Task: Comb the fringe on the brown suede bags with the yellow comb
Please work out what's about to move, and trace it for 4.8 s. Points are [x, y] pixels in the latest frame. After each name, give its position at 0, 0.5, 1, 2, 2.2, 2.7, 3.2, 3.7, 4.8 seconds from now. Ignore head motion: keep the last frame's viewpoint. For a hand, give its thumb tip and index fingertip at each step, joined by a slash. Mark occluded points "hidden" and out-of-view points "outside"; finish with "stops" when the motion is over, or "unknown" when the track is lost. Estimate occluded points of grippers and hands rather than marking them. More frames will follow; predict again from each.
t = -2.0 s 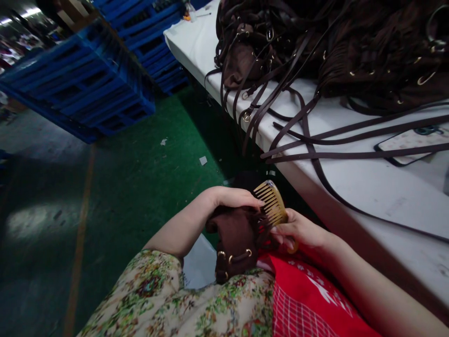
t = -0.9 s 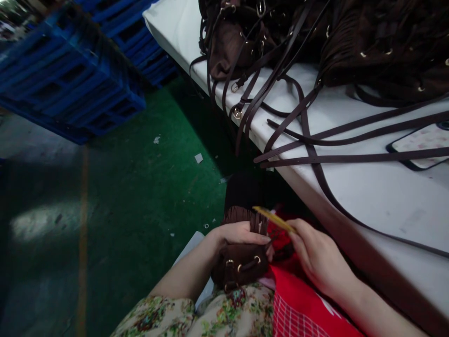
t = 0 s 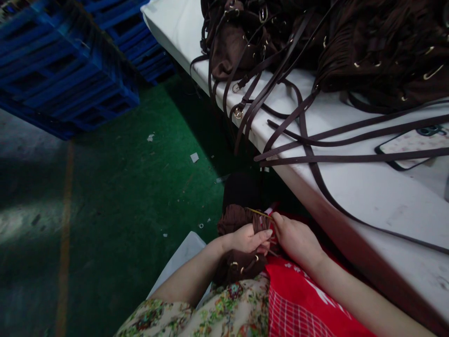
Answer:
yellow wide-tooth comb: [262, 214] [269, 209] [279, 221] [277, 210] [289, 199] [262, 225] [262, 221] [281, 204] [259, 228]
left hand: [274, 233]/[265, 246] [278, 233]/[267, 246] [277, 231]/[273, 244] [272, 236]/[269, 248] [269, 236]/[264, 251] [272, 242]/[277, 247] [272, 244]/[270, 251] [276, 242]/[264, 251] unknown
right hand: [276, 225]/[275, 225] [282, 216]/[282, 219] [292, 232]/[287, 232] [287, 217]/[290, 223] [296, 213]/[297, 220] [275, 235]/[279, 244] [275, 230]/[278, 237] [291, 215]/[292, 221] [274, 236]/[278, 243]

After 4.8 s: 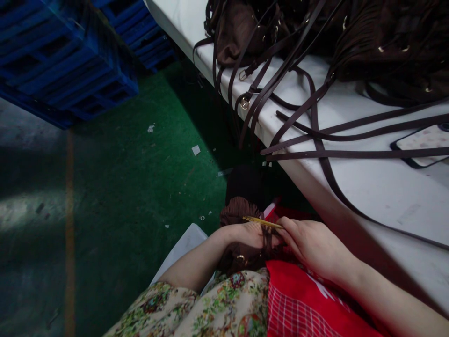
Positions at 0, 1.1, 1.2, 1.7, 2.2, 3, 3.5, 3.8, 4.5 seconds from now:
yellow wide-tooth comb: [265, 223] [273, 186] [266, 184] [270, 212] [267, 201] [279, 190] [283, 191] [290, 186] [260, 197]
brown suede fringed bag: hidden [247, 230] [248, 225] [248, 234] [246, 229] [246, 204] [246, 202] [246, 208] [245, 213]
right hand: [280, 232]/[284, 239] [275, 206]/[269, 195] [271, 205]/[261, 193] [274, 242]/[265, 216] [269, 223]/[266, 219] [275, 207]/[274, 204] [277, 207]/[277, 203] [289, 205]/[289, 199] [279, 209]/[274, 203]

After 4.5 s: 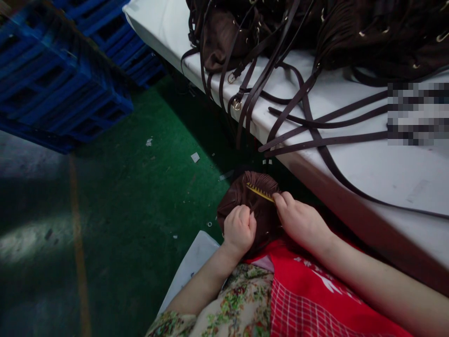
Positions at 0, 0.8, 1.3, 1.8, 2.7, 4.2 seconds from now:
yellow wide-tooth comb: [264, 194] [294, 182] [269, 198] [280, 210] [302, 181] [281, 214]
brown suede fringed bag: [251, 212] [249, 215] [242, 219] [236, 236] [262, 251] [261, 253]
left hand: [248, 214]/[251, 219] [234, 216]/[236, 220] [214, 207]/[221, 203] [277, 200]/[274, 203] [298, 234]/[304, 240] [298, 229]/[291, 239]
right hand: [284, 203]/[279, 198] [294, 201]/[288, 186] [277, 216]/[268, 214] [290, 235]/[283, 238] [309, 201]/[302, 195] [299, 228]/[297, 227]

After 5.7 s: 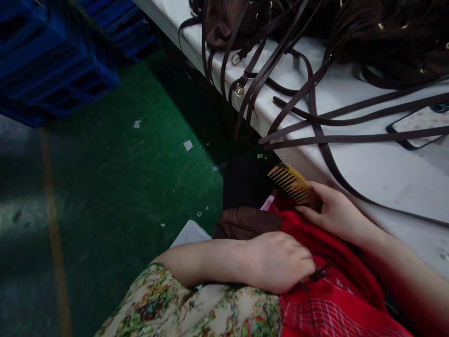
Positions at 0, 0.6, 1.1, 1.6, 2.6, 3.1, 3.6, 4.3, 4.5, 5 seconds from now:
yellow wide-tooth comb: [294, 186] [220, 216] [251, 187] [257, 186] [276, 211] [277, 196] [296, 200] [275, 213] [279, 205] [285, 207]
brown suede fringed bag: [247, 227] [246, 228] [245, 239] [225, 265] [247, 255] [242, 253] [239, 261] [239, 266] stops
left hand: [312, 287]/[307, 280] [310, 283]/[313, 277] [178, 181]/[203, 179] [276, 238]/[266, 221] [293, 230]/[294, 240] [286, 214]/[276, 233] [292, 228]/[277, 240] [292, 236]/[286, 241] [293, 234]/[281, 244] [291, 231]/[281, 241]
right hand: [298, 207]/[293, 193] [241, 222]/[231, 224] [257, 210]/[253, 209] [278, 212]/[267, 212] [292, 222]/[290, 228] [289, 207]/[289, 210] [297, 201]/[297, 208] [294, 226]/[295, 228] [293, 215]/[293, 217] [306, 218]/[303, 222]

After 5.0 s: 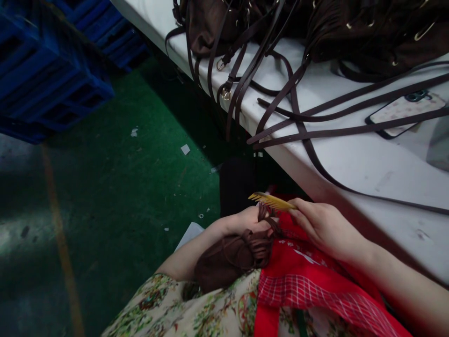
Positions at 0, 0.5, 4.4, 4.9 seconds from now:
brown suede fringed bag: [365, 26] [365, 26] [365, 26] outside
left hand: [280, 224]/[272, 234] [277, 228]/[271, 233] [269, 116]/[269, 117] unknown

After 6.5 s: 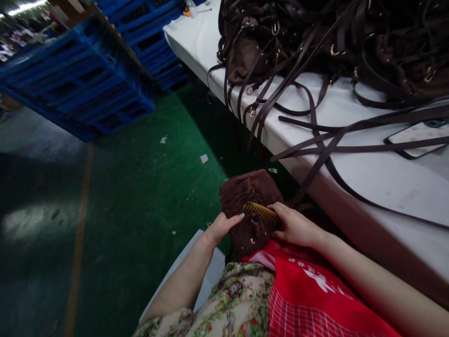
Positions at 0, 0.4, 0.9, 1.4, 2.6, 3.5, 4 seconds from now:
yellow wide-tooth comb: [264, 212] [281, 201] [276, 204] [301, 197] [303, 190] [298, 174] [273, 213]
brown suede fringed bag: [249, 211] [254, 207] [257, 206] [266, 216] [267, 224] [262, 225] [263, 227]
left hand: [244, 215]/[246, 208] [220, 184]/[217, 179] [269, 164]/[274, 161] [262, 185]/[267, 185] [282, 198]/[278, 208] [291, 222]/[292, 236] [286, 222]/[282, 230]
right hand: [276, 231]/[265, 210] [282, 221]/[281, 219] [283, 223]/[281, 223] [300, 224]/[294, 223] [300, 211]/[293, 208] [297, 194]/[297, 193] [289, 222]/[289, 225]

